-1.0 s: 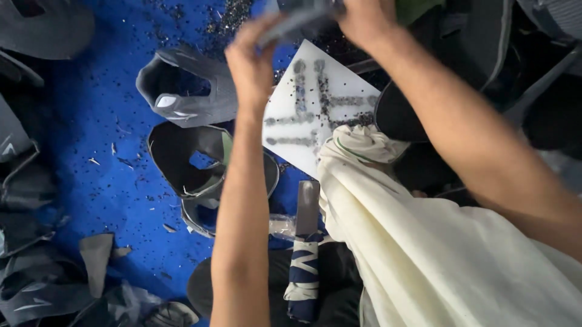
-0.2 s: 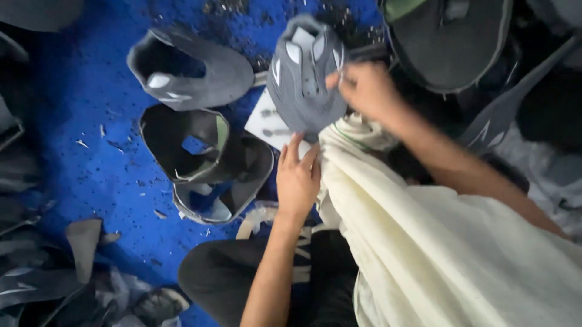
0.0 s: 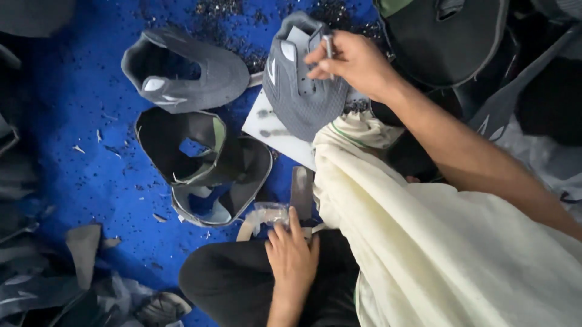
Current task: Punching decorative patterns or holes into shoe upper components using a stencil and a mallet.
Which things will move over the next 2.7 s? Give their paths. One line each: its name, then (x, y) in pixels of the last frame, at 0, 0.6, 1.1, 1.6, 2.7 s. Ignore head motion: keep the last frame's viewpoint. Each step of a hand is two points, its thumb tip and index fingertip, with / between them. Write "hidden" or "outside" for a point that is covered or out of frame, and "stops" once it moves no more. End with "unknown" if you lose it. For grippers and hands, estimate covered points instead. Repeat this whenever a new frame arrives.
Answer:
flat metal mallet bar with cloth-wrapped handle: (301, 213) (252, 276) (265, 142) (273, 220) (251, 243)
small metal hole punch: (329, 55) (309, 70) (328, 31) (312, 73) (312, 43)
left hand: (316, 230)/(292, 198) (294, 265)/(240, 234) (303, 182)/(284, 176) (307, 181)/(281, 176) (306, 170)/(275, 161)
right hand: (325, 58)/(320, 56) (310, 79)/(308, 79) (319, 37)/(316, 45) (309, 72)/(304, 73) (303, 44)/(301, 41)

